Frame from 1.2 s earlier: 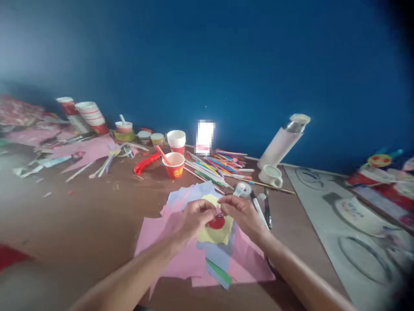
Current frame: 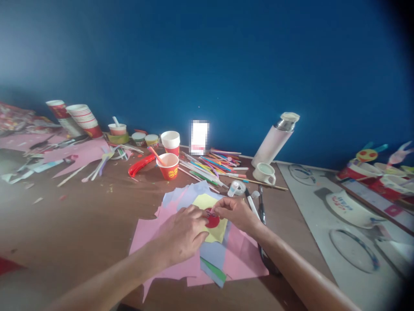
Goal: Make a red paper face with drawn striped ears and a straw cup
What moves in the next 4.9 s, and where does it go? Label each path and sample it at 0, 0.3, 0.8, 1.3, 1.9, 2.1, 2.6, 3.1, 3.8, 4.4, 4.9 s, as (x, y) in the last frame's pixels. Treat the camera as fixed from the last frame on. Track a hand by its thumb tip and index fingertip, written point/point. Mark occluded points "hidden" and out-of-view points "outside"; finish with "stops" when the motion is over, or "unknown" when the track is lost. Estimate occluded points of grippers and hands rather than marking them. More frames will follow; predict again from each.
small pale paper triangle nose: (212, 212) (211, 214) (213, 220) stops
left hand: (204, 231)/(210, 230) (207, 243)/(215, 230) (207, 241)/(210, 235) (206, 241)/(210, 235) (206, 240)/(207, 236) (206, 240)/(209, 235) (206, 240)/(208, 236) (204, 239)/(207, 236) (203, 237)/(206, 238) stops
right hand: (214, 209)/(214, 213) (214, 212)/(214, 216) (217, 217)/(215, 225) (215, 219)/(213, 226) (216, 218)/(216, 226) (215, 220)/(214, 227) (213, 219)/(213, 228) stops

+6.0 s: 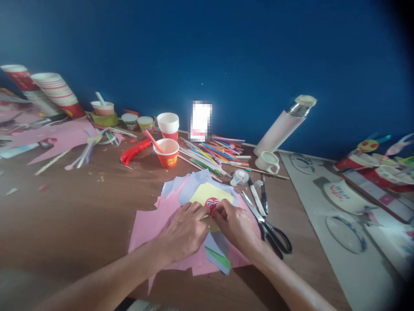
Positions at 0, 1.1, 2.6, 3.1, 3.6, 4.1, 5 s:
right hand: (216, 211)/(217, 214) (223, 229)/(218, 233) (225, 219)/(220, 222) (223, 225)/(219, 229) (230, 221)/(225, 223) (225, 220)/(218, 223) (228, 219)/(220, 219)

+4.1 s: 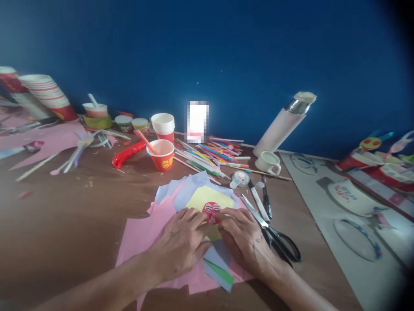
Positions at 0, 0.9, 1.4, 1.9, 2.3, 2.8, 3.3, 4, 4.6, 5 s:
left hand: (210, 242)/(214, 229) (208, 238)/(211, 234) (207, 236)/(213, 234) (207, 235)/(213, 235) (208, 236)/(212, 232) (206, 235)/(211, 232) (206, 232)/(210, 235) (207, 229)/(209, 235) (191, 213)/(200, 214) (190, 200)/(192, 203)
right hand: (225, 227)/(218, 230) (228, 226)/(219, 225) (226, 227)/(217, 227) (226, 227)/(218, 228) (226, 228)/(218, 230) (226, 228)/(218, 229) (228, 234)/(218, 237) (228, 236)/(218, 238) (231, 229)/(225, 233) (225, 233)/(215, 221)

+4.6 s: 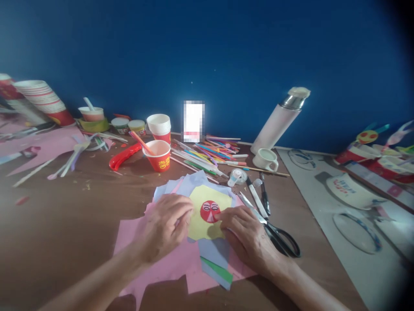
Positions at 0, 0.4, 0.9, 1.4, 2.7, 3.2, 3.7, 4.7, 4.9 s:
red round paper face: (210, 212) (211, 212) (211, 212) (216, 214) (215, 220) (207, 232) (178, 199) stops
small pale paper triangle nose: (210, 217) (210, 218) (210, 218) (218, 220) (218, 224) (212, 237) (181, 203) hidden hidden
left hand: (188, 212)/(196, 212) (187, 199)/(189, 202) (187, 197)/(194, 195) (191, 203)/(198, 201) (195, 208)/(202, 213) (207, 222)/(207, 228) (178, 191)/(181, 192) (186, 207)/(180, 219) (185, 202)/(181, 216)
right hand: (228, 227)/(222, 231) (222, 231)/(213, 220) (217, 230)/(216, 206) (217, 228)/(216, 206) (215, 226)/(216, 207) (207, 244)/(209, 218) (217, 235)/(215, 217) (217, 236)/(211, 228) (216, 237)/(211, 232)

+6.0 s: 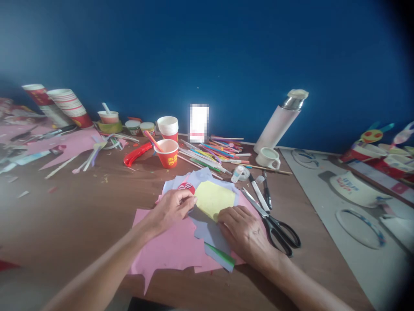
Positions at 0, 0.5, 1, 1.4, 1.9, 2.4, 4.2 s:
yellow paper piece: (214, 200) (219, 203) (215, 209) (214, 211) (209, 202) (198, 179) hidden
lavender paper sheet: (203, 216) (205, 214) (205, 215) (205, 215) (202, 208) (202, 208) (238, 179)
left hand: (196, 199)/(192, 211) (203, 200)/(204, 224) (208, 206)/(198, 227) (205, 213)/(195, 228) (198, 199)/(194, 212) (181, 182)/(185, 188) unknown
right hand: (222, 219)/(220, 226) (226, 223)/(224, 230) (220, 231)/(215, 237) (216, 234)/(216, 239) (225, 223)/(220, 218) (233, 206)/(235, 194) (287, 183)/(288, 181)

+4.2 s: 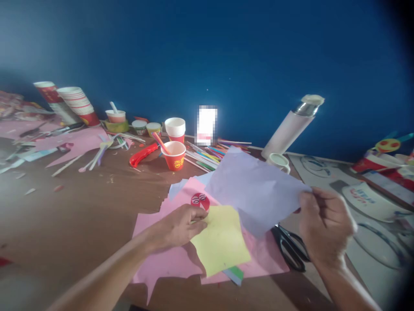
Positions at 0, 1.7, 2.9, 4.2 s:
red round paper face: (200, 202) (197, 201) (205, 181) (206, 182)
lavender paper sheet: (254, 189) (232, 245) hidden (183, 230)
right hand: (303, 193)/(303, 191) (261, 203)/(260, 207) unknown

